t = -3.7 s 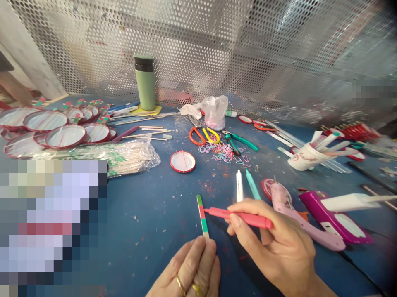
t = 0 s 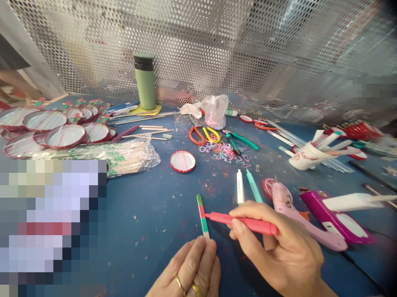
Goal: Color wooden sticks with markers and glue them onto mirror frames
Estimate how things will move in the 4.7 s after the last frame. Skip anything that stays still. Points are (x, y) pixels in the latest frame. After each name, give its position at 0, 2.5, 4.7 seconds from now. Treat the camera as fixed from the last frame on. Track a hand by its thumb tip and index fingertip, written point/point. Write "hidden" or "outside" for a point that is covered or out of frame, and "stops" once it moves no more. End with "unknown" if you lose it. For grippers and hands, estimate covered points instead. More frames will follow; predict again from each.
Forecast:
pink-red marker: (241, 223) (235, 215) (240, 222)
right hand: (236, 220)/(230, 219) (230, 214)/(227, 210) (234, 220)/(229, 220)

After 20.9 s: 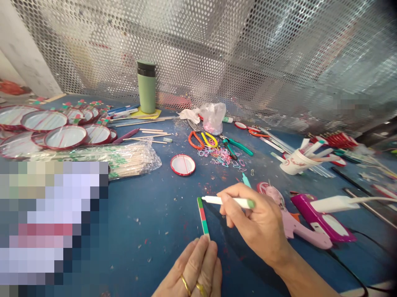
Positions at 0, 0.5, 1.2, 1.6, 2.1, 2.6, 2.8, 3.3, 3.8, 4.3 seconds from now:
white marker with green end: (228, 201) (233, 209) (233, 210) (233, 210) (229, 207) (226, 205) (228, 208) (228, 202) stops
right hand: (222, 195)/(222, 207) (226, 200)/(226, 214) (227, 202)/(227, 217) (226, 202)/(227, 217) (224, 200)/(223, 212) (221, 199)/(220, 210) (222, 199)/(221, 211) (222, 195)/(221, 207) stops

